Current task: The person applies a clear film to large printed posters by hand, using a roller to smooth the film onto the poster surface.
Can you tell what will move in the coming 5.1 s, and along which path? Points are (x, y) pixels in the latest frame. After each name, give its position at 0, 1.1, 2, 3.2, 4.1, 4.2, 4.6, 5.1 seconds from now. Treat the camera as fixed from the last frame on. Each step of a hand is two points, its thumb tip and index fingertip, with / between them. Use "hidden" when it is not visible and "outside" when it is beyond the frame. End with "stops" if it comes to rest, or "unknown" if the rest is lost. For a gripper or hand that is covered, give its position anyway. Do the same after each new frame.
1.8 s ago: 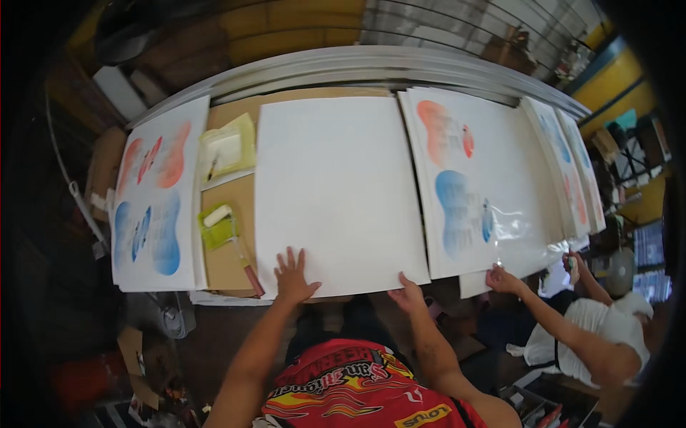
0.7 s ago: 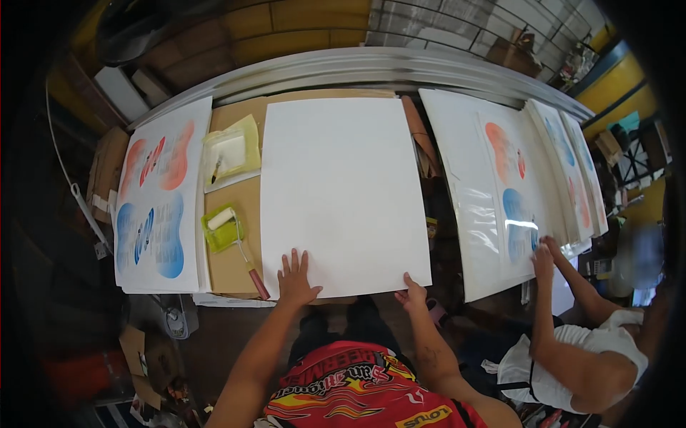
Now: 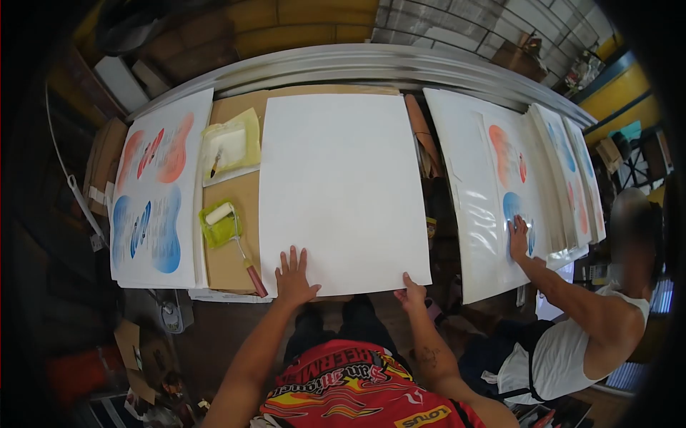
paint roller with red handle: (238, 240) (238, 240) (230, 149) (226, 164) (397, 123) (395, 115) (415, 94) (414, 93)
left hand: (318, 288)/(302, 249) (217, 249)/(217, 253) (229, 292)/(231, 298) (234, 310)/(235, 314) (328, 185)/(316, 165) stops
right hand: (405, 271)/(404, 275) (248, 275)/(252, 261) (228, 171)/(231, 168) (233, 178)/(230, 182) (409, 151)/(410, 140) (412, 145)/(411, 135) (453, 107)/(448, 100) (448, 94)/(442, 89)

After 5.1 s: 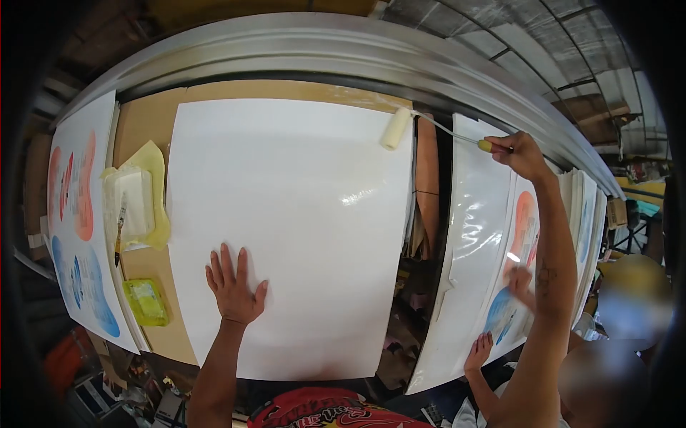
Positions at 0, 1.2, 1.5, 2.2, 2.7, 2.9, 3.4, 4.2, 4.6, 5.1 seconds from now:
paint roller with red handle: (437, 125) (357, 153) (355, 216) (340, 269) (370, 260) (398, 191) (375, 347) (376, 309) (316, 208) (306, 340)
left hand: (263, 280)/(241, 250) (262, 282)/(240, 252) (260, 285)/(239, 254) (252, 284)/(232, 255) (255, 283)/(233, 254) (258, 283)/(233, 253) (258, 282)/(235, 254) (251, 280)/(233, 252) (248, 280)/(230, 253) (252, 285)/(232, 257)
right hand: (496, 157)/(488, 141) (408, 215)/(394, 181) (376, 283)/(379, 251) (333, 329)/(348, 307) (354, 311)/(371, 291) (377, 240)/(389, 227) (372, 394)/(383, 374) (405, 366)/(403, 338) (329, 276)/(336, 242) (307, 385)/(324, 366)

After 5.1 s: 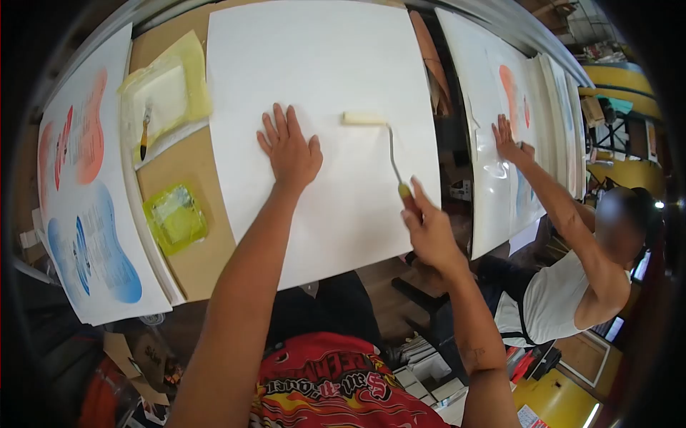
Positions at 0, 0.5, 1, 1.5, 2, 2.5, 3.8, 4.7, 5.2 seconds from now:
paint roller with red handle: (391, 152) (395, 259) (398, 284) (401, 233) (407, 284) (441, 260) (446, 236) (444, 80) (445, 126)
left hand: (311, 137)/(289, 108) (310, 178)/(301, 143) stops
right hand: (406, 212)/(415, 181) (407, 315)/(408, 288) (407, 336)/(411, 316) (407, 298)/(412, 276) (402, 341)/(412, 321) (407, 297)/(424, 282) (441, 296)/(449, 270) (458, 134)/(454, 108) (464, 185)/(462, 156)

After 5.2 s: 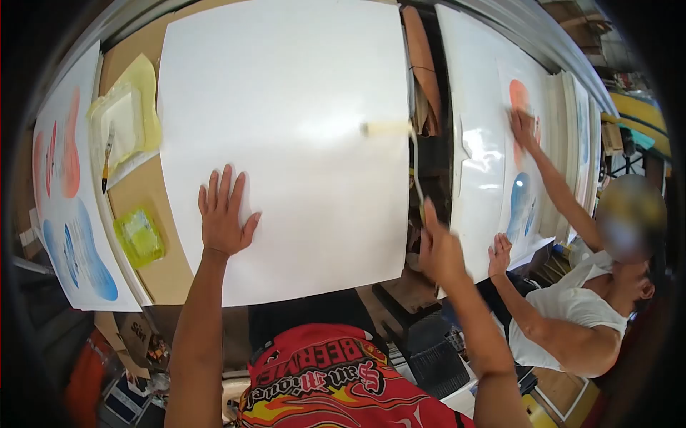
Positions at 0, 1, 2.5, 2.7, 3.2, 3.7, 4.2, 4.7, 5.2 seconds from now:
paint roller with red handle: (415, 160) (399, 277) (337, 255) (335, 242) (327, 26) (342, 266) (398, 202) (412, 45) (378, 10)
right hand: (425, 235)/(429, 200) (425, 327)/(419, 300) (346, 322)/(353, 293) (337, 313)/(345, 283) (339, 80)/(340, 52) (355, 336)/(355, 304) (391, 275)/(400, 247) (425, 101)/(424, 75) (431, 51)/(413, 31)

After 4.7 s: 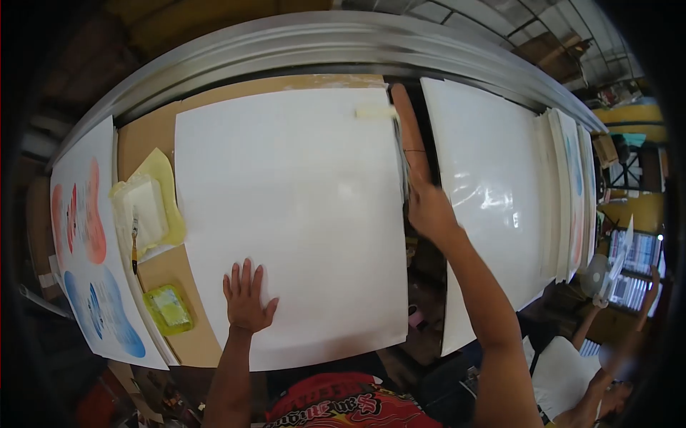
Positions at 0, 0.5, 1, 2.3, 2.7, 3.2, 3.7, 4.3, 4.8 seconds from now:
paint roller with red handle: (399, 139) (366, 105) (333, 97) (187, 340) (193, 335) stops
large printed poster with white back: (292, 219) (292, 219) (292, 219) (292, 219) (292, 219) (315, 235) (317, 236) (270, 250) (389, 241)
left hand: (274, 300)/(259, 269) (274, 300)/(257, 269) (273, 298)/(258, 269) (227, 416)/(215, 406) (267, 385)/(261, 376) (275, 371)/(277, 369) (287, 361)/(286, 358) (265, 369)/(269, 360) (316, 371)/(316, 364)
right hand: (414, 195)/(412, 169) (416, 145)/(398, 126) (380, 141)/(362, 118) (224, 379)/(214, 362) (346, 333)/(380, 327) (441, 341)/(422, 329) (456, 298)/(422, 294) (334, 323)/(345, 306) (446, 294)/(443, 292)

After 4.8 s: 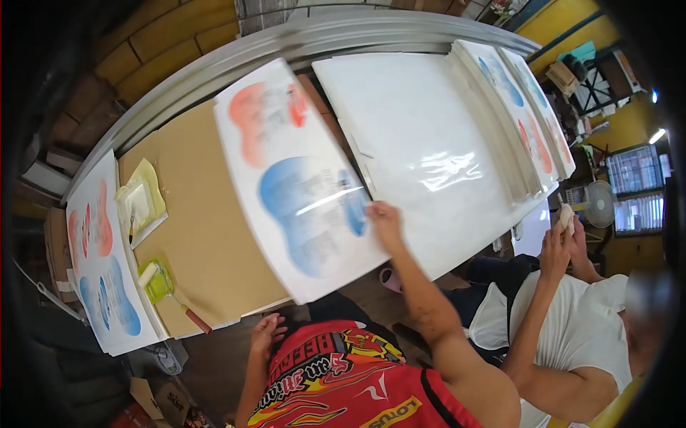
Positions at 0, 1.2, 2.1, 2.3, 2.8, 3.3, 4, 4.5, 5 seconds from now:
paint roller with red handle: (171, 294) (169, 292) (127, 221) (128, 213) (124, 217) (138, 239) (138, 234) (150, 238) (135, 224)
large printed poster with white back: (300, 177) (339, 164) stops
left hand: (274, 318)/(278, 315) (219, 360)/(221, 359) (150, 316)/(150, 314) (153, 324)/(153, 321) (153, 351)/(139, 334) (148, 346)/(139, 328) (150, 326)/(137, 315) (148, 329)/(136, 317) (147, 345)/(138, 332)
right hand: (367, 210)/(364, 209) (189, 325)/(194, 308) (136, 248)/(137, 242) (137, 242)/(138, 236) (143, 253)/(134, 236) (164, 266)/(149, 252) (162, 254)/(151, 245) (180, 262)/(167, 252) (161, 262)/(154, 247)

